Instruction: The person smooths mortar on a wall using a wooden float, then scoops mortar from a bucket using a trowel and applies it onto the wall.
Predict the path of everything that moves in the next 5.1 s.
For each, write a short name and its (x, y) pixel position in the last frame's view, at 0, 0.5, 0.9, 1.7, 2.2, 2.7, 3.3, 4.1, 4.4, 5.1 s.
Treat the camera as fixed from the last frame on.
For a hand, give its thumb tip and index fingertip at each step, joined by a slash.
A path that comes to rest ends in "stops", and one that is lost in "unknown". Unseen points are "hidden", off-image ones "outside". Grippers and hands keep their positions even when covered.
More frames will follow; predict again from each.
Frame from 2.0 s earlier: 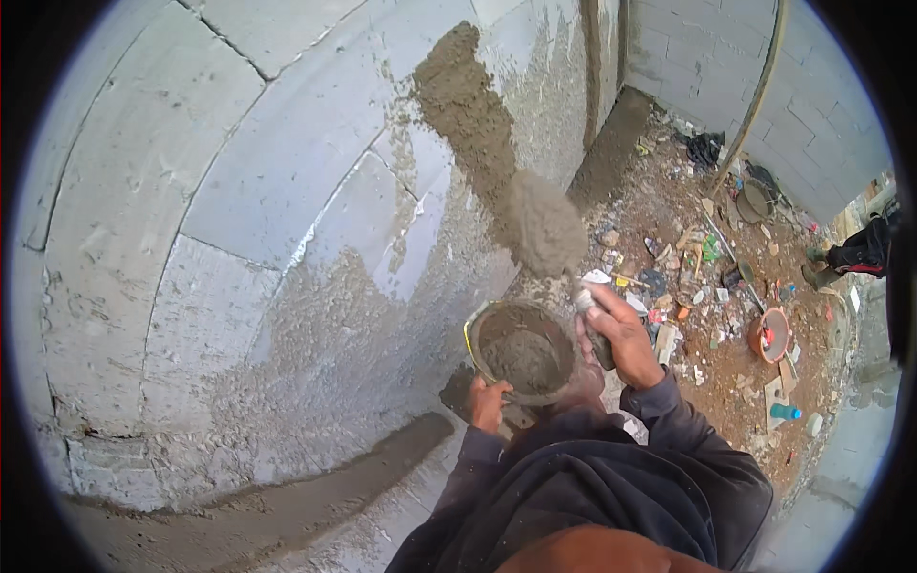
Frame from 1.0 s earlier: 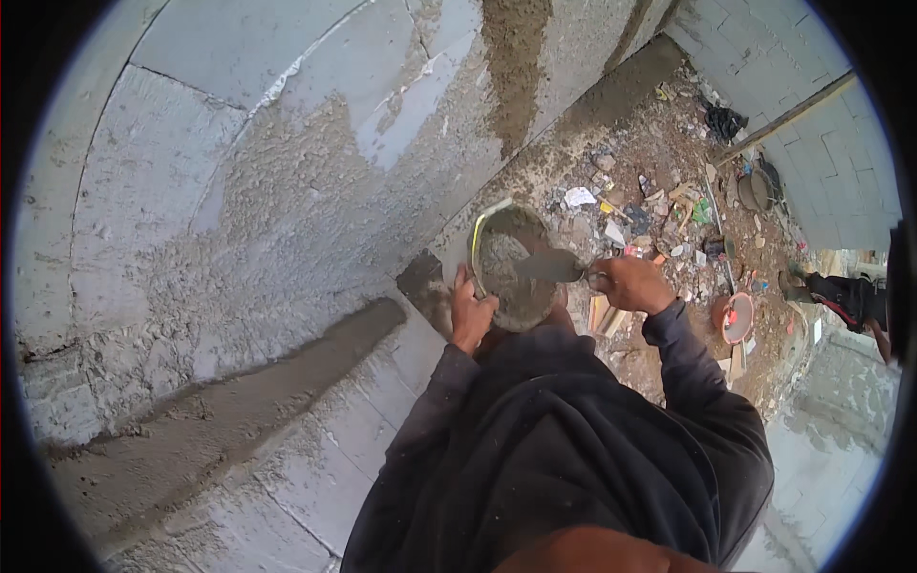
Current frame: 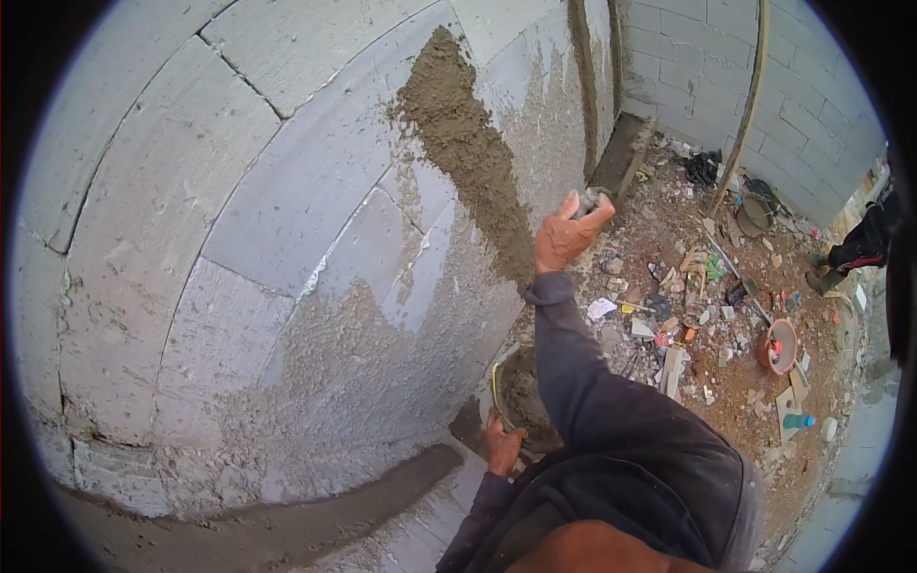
mortar bucket with yellow handle: (524, 397) (539, 396) (553, 384) (528, 389) (526, 391) (552, 376) (555, 375) (569, 372) (563, 370) (571, 375)
steel masonry trowel: (623, 175) (550, 379) (559, 407) (664, 82) (509, 352) (580, 355) (564, 386) (594, 383) (606, 335) (598, 401)
left hand: (523, 432)/(518, 410) (528, 430)/(519, 407) (539, 417)/(537, 392) (522, 424)/(508, 402) (517, 426)/(508, 401) (550, 409)/(546, 389) (546, 415)/(548, 383) (559, 408)/(561, 384) stops
right hand: (575, 192)/(597, 193) (589, 383)/(583, 375) (576, 419)/(578, 416) (572, 108)/(606, 102) (553, 371)/(530, 348) (593, 367)/(593, 356) (583, 396)/(574, 379) (603, 387)/(599, 383) (622, 354)/(623, 345) (607, 399)/(601, 391)

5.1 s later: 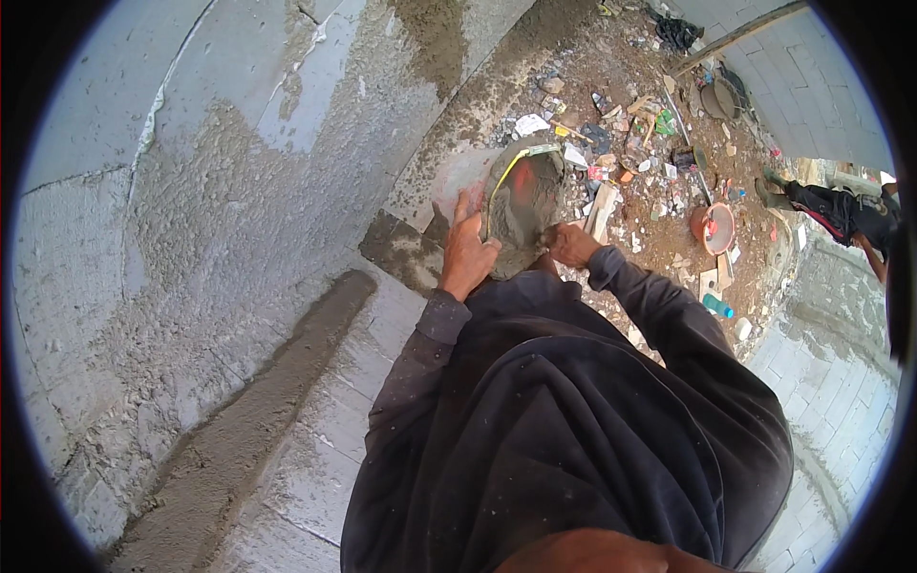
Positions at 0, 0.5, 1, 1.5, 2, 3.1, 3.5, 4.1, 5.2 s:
mortar bucket with yellow handle: (509, 205) (500, 188) (508, 184) (489, 189) (448, 199) (487, 212) (434, 199) (436, 225) (424, 193)
steel masonry trowel: (533, 236) (516, 190) (522, 203) (507, 227) outside (497, 254) (484, 145) hidden (450, 59)
left hand: (493, 241)/(492, 212) (489, 236)/(491, 201) (495, 231)/(503, 195) (466, 226)/(460, 192) (434, 245)/(415, 216) (476, 247)/(463, 220) (422, 247)/(403, 218) (430, 276)/(408, 246) (413, 250)/(394, 224)
right hand: (544, 237)/(538, 225) (528, 213)/(523, 193) (553, 226)/(546, 209) (526, 233)/(526, 242) (703, 89)/(690, 41) (510, 254)/(509, 250) (531, 194)/(505, 181) unknown

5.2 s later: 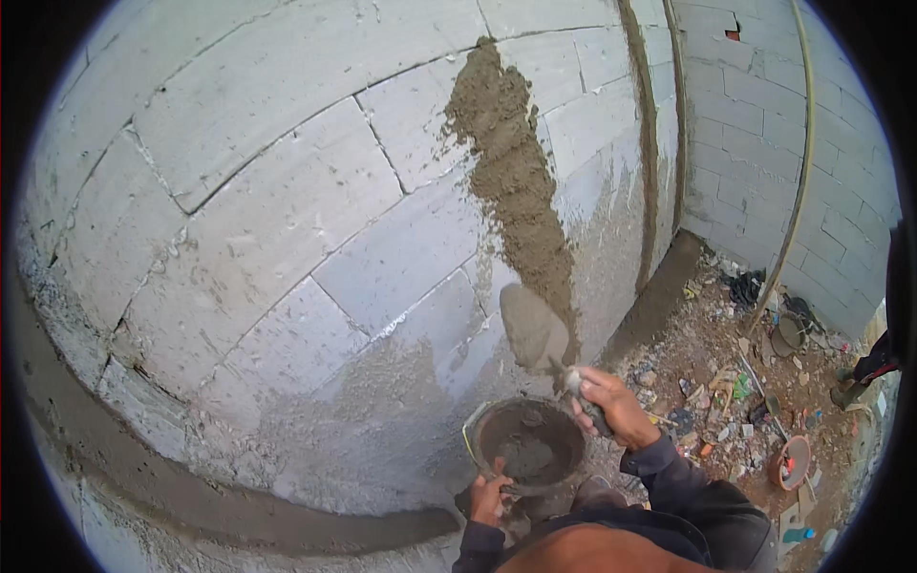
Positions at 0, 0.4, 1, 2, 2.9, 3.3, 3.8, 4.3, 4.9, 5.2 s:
mortar bucket with yellow handle: (526, 444) (519, 435) (507, 436) (514, 427) (515, 410) (524, 422) (512, 423) (514, 418) (507, 436) (499, 435)
steel masonry trowel: (549, 351) (768, 71) (525, 422) (528, 342) (511, 353) (537, 447) (535, 431) (564, 396) (526, 364) (757, 26)
left hand: (507, 480)/(498, 462) (506, 470)/(495, 454) (494, 477)/(478, 448) (499, 471)/(491, 452) (503, 452)/(491, 435) (518, 464)/(511, 437) (513, 470)/(509, 445) (513, 470)/(512, 442) (493, 473)/(482, 461) (488, 473)/(474, 455)
right hand: (583, 383)/(567, 377) (670, 79)/(713, 85) (567, 421)/(545, 410) (566, 366)/(548, 364) (566, 377)/(548, 354) (571, 456)/(559, 440) (555, 452)/(555, 438) (578, 429)/(571, 414) (564, 388)/(549, 388) (701, 83)/(732, 58)

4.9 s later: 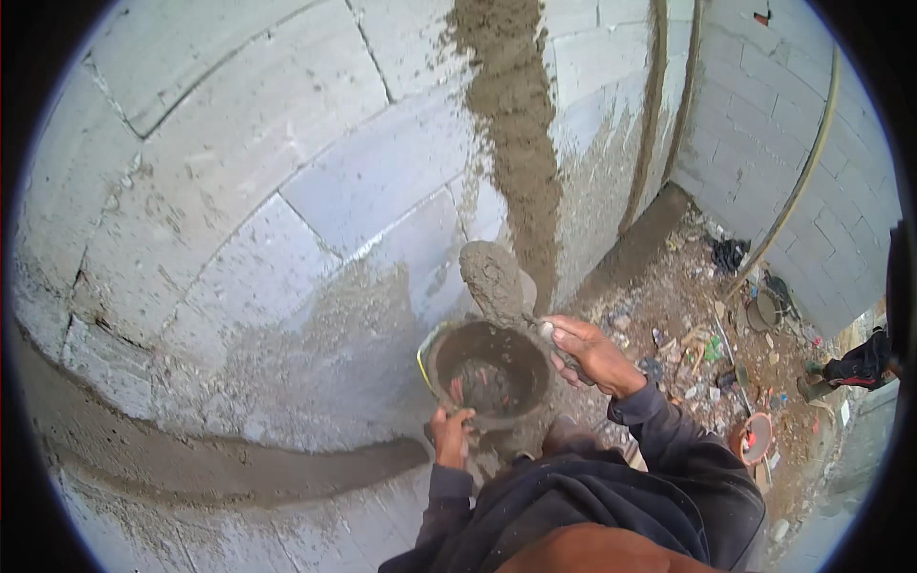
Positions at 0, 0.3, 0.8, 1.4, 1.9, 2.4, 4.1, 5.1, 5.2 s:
mortar bucket with yellow handle: (486, 372) (478, 371) (470, 379) (484, 367) (478, 350) (478, 353) (484, 357) (534, 359) (543, 360)
steel masonry trowel: (516, 301) hidden (308, 77) (501, 384) (501, 357) hidden (519, 345) (509, 293) (521, 292)
left hand: (470, 411)/(459, 397) (465, 411)/(451, 391) (461, 422)/(442, 402) (479, 414)/(473, 386) (462, 399)/(451, 385) (468, 405)/(456, 392) (463, 398)/(453, 386) (524, 407)/(510, 399) (531, 405)/(518, 397)
right hand: (555, 332)/(537, 329) (769, 53)/(802, 45) (377, 142)/(363, 113) (534, 397)/(523, 377) (541, 364)/(525, 372) outside (557, 350)/(543, 356) (519, 336)/(523, 313) (529, 336)/(534, 315)

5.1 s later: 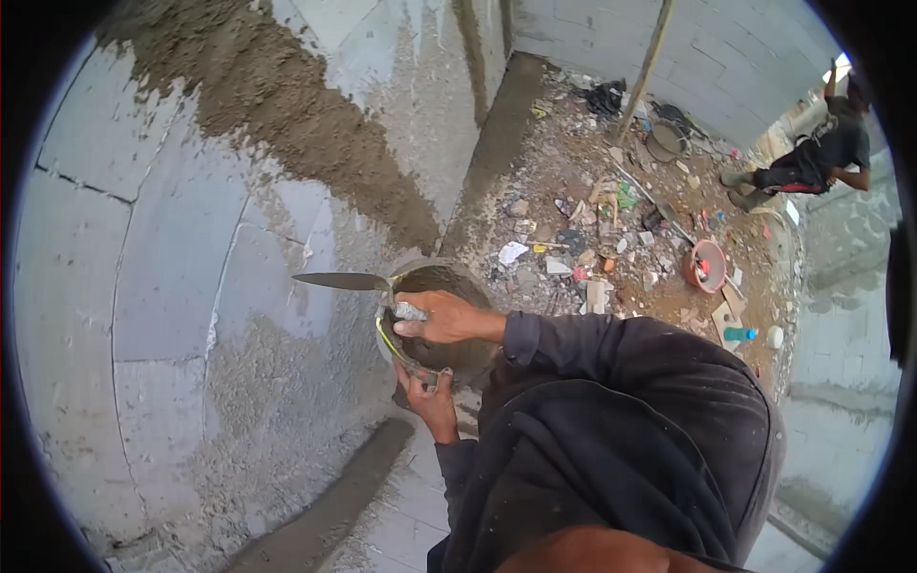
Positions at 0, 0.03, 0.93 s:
mortar bucket with yellow handle: (434, 324) (443, 320) (678, 245)
steel masonry trowel: (367, 285) (379, 276) (711, 207)
left hand: (449, 376)/(432, 374) (454, 369)/(438, 367) (531, 321)/(528, 322)
right hand: (397, 325)/(394, 293) (408, 319)/(406, 289) (684, 239)/(686, 238)

